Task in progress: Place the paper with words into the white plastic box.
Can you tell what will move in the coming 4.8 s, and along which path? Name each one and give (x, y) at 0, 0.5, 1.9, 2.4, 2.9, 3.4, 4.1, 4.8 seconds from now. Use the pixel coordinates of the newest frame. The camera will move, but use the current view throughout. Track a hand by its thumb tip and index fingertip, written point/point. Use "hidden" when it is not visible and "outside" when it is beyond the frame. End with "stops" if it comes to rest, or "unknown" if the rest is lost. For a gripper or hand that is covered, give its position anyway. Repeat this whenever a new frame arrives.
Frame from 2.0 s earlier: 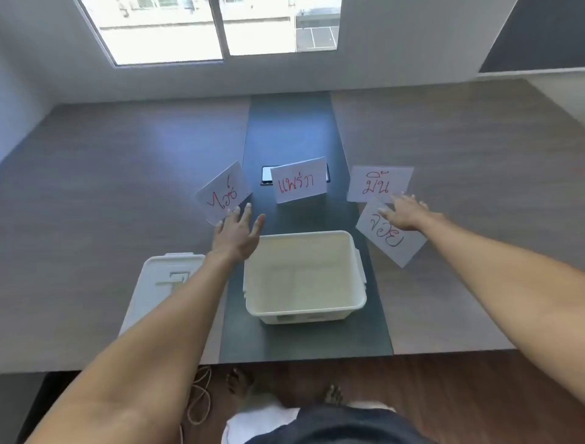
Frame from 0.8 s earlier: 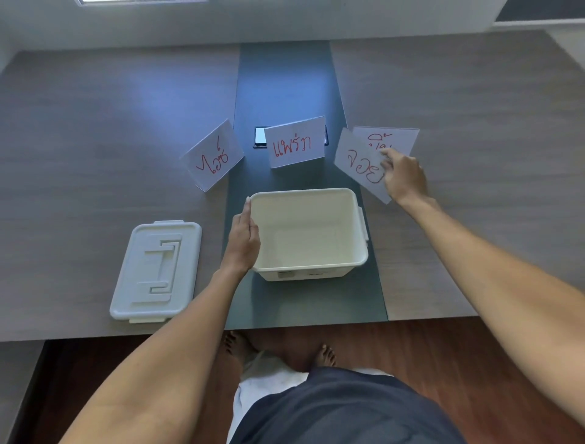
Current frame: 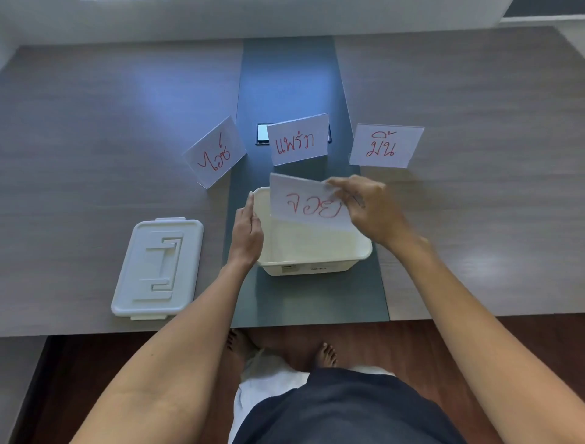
white paper card reading จอย: (313, 202) (307, 252) (313, 250) stops
white paper card reading มิ้น: (386, 146) (386, 146) (380, 147) (376, 137) (330, 147) (312, 227) (313, 247) (313, 247)
right hand: (341, 192)/(330, 180) (331, 246)/(318, 247) (409, 145)/(403, 139) (400, 135)/(397, 131) (356, 133)/(351, 125) (337, 219)/(326, 214) (330, 173)/(324, 169) (303, 128)/(306, 111)

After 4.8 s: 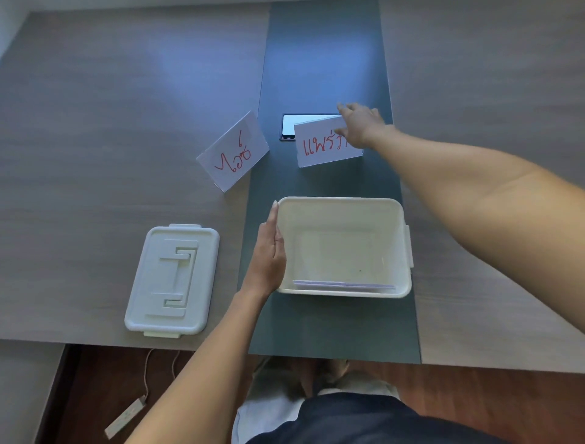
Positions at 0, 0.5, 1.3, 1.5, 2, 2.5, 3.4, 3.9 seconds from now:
white paper card reading แพร่วา: (328, 141) (333, 147) (349, 201) (344, 244) (336, 285) (343, 282) stops
white paper card reading ไอซ์: (233, 151) (233, 151) (233, 151) (233, 151) (233, 151) (233, 151) (233, 151) (245, 148)
right hand: (337, 129)/(343, 107) (358, 135)/(349, 138) (384, 188)/(371, 172) (377, 236)/(363, 221) (361, 285)/(348, 280) (350, 218)/(343, 215) (234, 134)/(218, 111) (267, 123)/(254, 129)

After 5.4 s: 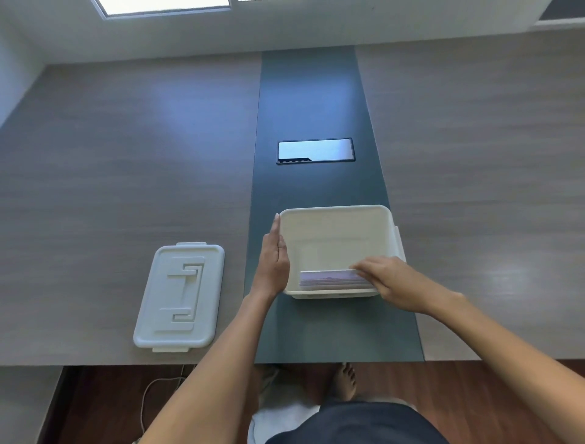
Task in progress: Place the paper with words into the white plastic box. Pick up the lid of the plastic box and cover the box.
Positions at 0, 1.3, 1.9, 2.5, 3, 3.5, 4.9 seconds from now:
white paper card reading ไอซ์: (338, 276) (350, 275) (350, 275) (350, 275) (350, 275) (350, 275) hidden
white plastic lid with handle: (180, 296) (180, 296) (187, 294) (193, 295) (197, 272) (229, 203) (336, 242)
left hand: (279, 240)/(276, 215) (202, 255)/(186, 238) (153, 321)/(129, 325) (158, 352)/(164, 348) (152, 322)/(151, 323) (167, 231)/(165, 226) (282, 244)/(277, 235)
right hand: (361, 274)/(352, 270) (251, 209)/(251, 198) (187, 255)/(190, 244) (186, 256)/(199, 252) (205, 225)/(202, 230) (264, 170)/(268, 169) (398, 233)/(401, 234)

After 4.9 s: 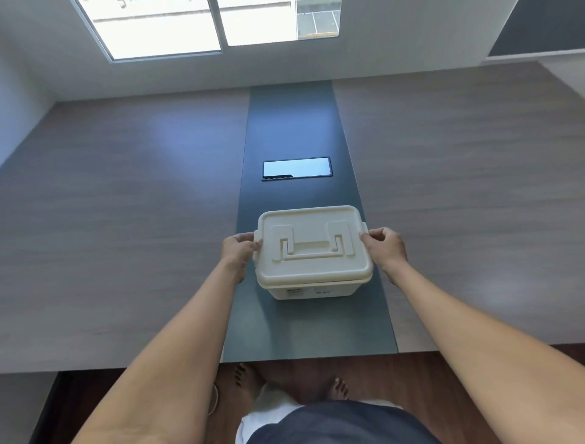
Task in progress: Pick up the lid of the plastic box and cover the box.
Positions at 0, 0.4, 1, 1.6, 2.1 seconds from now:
left hand: (262, 246)/(258, 239) (261, 248)/(258, 241) (256, 240)/(249, 234) (257, 232)/(256, 246) (254, 230)/(254, 248)
right hand: (363, 232)/(367, 234) (360, 234)/(364, 235) (353, 228)/(355, 228) (349, 226)/(354, 240) (352, 227)/(355, 238)

